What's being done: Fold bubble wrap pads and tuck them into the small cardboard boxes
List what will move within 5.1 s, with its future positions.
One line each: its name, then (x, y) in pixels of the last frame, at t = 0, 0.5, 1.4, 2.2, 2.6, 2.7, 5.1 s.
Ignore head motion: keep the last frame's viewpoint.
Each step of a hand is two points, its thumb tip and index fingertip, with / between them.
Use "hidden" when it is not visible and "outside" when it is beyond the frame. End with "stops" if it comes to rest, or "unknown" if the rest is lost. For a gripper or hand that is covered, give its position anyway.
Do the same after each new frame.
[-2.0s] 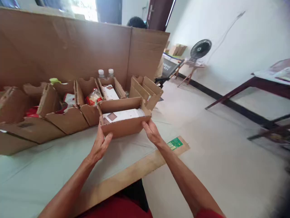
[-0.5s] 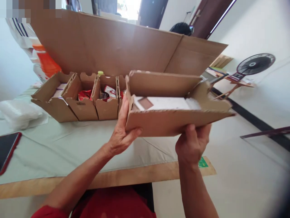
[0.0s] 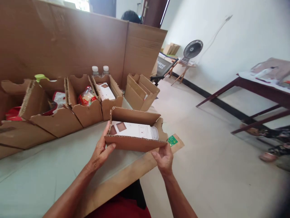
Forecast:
small cardboard box with white carton: (136, 130) (147, 121) (127, 89) stops
small cardboard box with white carton: (108, 94) (108, 94) (108, 94) (108, 94) (107, 97) (119, 114) (83, 124)
left hand: (115, 143)/(109, 124) (126, 118)/(123, 108) (126, 128)/(126, 116) (127, 129)/(129, 120) (116, 139)/(118, 132) (105, 147)/(105, 138) (73, 162)/(67, 145)
right hand: (151, 149)/(159, 136) (150, 138)/(168, 124) (136, 126)/(140, 117) (127, 112)/(125, 104) (120, 112)/(118, 112) (138, 131)/(134, 132) (84, 118)/(87, 105)

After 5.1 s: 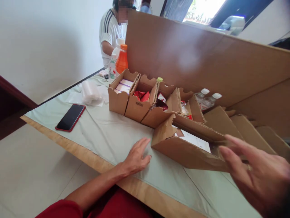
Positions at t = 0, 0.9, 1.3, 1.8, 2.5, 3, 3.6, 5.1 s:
narrow bubble wrap strip: hidden (87, 89) (120, 122) (163, 178) (159, 169) (163, 173) (169, 169) (157, 180)
left hand: (148, 155)/(151, 139) (75, 77)/(78, 77) (109, 125)/(111, 124) (124, 160)/(119, 162) (147, 179)/(155, 161) (135, 154)/(138, 146) (136, 154)/(135, 154) (130, 158)/(125, 157)
right hand: (217, 148)/(217, 135) (134, 158)/(131, 157) (119, 144)/(136, 109) (211, 192)/(209, 191) (142, 176)/(143, 161) (213, 208)/(207, 197) (215, 208)/(201, 198) (192, 200)/(189, 196)

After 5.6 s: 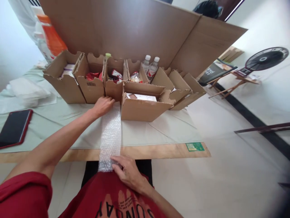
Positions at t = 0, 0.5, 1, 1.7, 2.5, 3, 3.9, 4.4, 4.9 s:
narrow bubble wrap strip: (111, 136) (110, 130) (111, 124) (109, 121) (108, 126) (108, 121) (135, 122) (165, 102) (160, 102)
left hand: (111, 104)/(114, 104) (103, 157)/(106, 147) (103, 140)/(102, 129) (104, 133)/(104, 128) (102, 137)/(105, 130) (96, 128)/(94, 126) (112, 129)/(113, 126) (127, 122)/(122, 107) (125, 122)/(119, 107)
right hand: (112, 166)/(108, 159) (119, 149)/(114, 149) (117, 147)/(112, 141) (115, 140)/(110, 136) (114, 135)/(111, 130) (111, 126)/(109, 121) (148, 120)/(146, 117) (169, 98)/(166, 98) (164, 100)/(160, 101)

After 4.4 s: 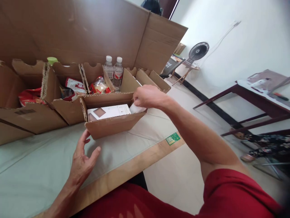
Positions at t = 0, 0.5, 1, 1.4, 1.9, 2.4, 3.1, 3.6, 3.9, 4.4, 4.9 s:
small cardboard box with white carton: (113, 114) (113, 114) (113, 114) (121, 110) (92, 86) (124, 65) (109, 131) (128, 119) (138, 114) (123, 86) (123, 86)
narrow bubble wrap strip: (136, 108) (131, 109) hidden hidden hidden hidden (134, 132) (141, 129) (145, 128) hidden hidden
left hand: (99, 145)/(88, 128) (97, 146)/(84, 130) (98, 135)/(91, 120) (95, 138)/(91, 122) (81, 124)/(61, 102) (101, 119)/(75, 89) (91, 152)/(84, 140) (128, 141)/(122, 126) (134, 141)/(126, 123) (125, 136)/(122, 124) (123, 136)/(122, 124)
right hand: (139, 103)/(137, 104) (135, 106)/(132, 108) (134, 123)/(133, 114) (150, 121)/(147, 114) (155, 111)/(152, 96) (160, 92)/(159, 75) (136, 152)/(138, 118) unknown

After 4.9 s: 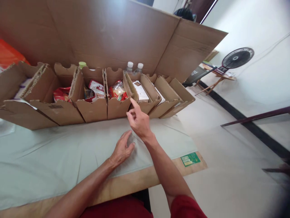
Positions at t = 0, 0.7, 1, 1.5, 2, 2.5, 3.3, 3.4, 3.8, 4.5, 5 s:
small cardboard box with red and clear snack bag: (118, 94) (124, 111) (129, 117) (142, 130) (123, 123) (122, 119) stops
wide bubble wrap sheet: hidden hidden hidden hidden hidden hidden outside outside (61, 173) (96, 184) (98, 178)
left hand: (132, 144)/(133, 131) (104, 152)/(104, 143) (104, 151)/(103, 143) (119, 140)/(112, 122) (106, 146)/(95, 130) (87, 166)/(93, 157) (63, 173)/(68, 162) (54, 175)/(58, 158) (32, 179)/(56, 164) (100, 181)/(101, 177) (89, 163)/(88, 165)
right hand: (129, 113)/(127, 102) (134, 136)/(134, 122) (136, 135)/(130, 137) (152, 157)/(157, 146) (140, 134)/(141, 126) (107, 159)/(104, 160) outside outside (78, 162)/(81, 155) (110, 179)/(105, 180) (126, 189)/(125, 184)

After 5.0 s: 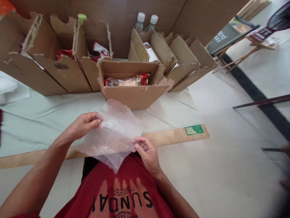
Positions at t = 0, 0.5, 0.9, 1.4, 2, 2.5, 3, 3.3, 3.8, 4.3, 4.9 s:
wide bubble wrap sheet: (111, 134) (113, 138) (111, 139) (110, 135) (111, 131) (108, 131) (108, 132) (112, 132) (107, 131) (112, 131) (109, 141)
left hand: (102, 122)/(101, 124) (114, 135)/(118, 122) (89, 154)/(92, 136) (81, 151)/(90, 146) (84, 134)/(82, 137) (80, 134)/(77, 126) (112, 141)/(111, 127) (110, 145)/(108, 128) (110, 146)/(111, 131) (99, 146)/(101, 133) (97, 151)/(97, 157)
right hand: (135, 144)/(134, 142) (121, 141)/(115, 136) (138, 148)/(138, 133) (138, 142)/(134, 145) (133, 126)/(134, 127) (133, 126)/(135, 123) (114, 139)/(113, 124) (123, 138)/(124, 121) (115, 149)/(114, 132) (135, 140)/(130, 136) (127, 119)/(122, 114)

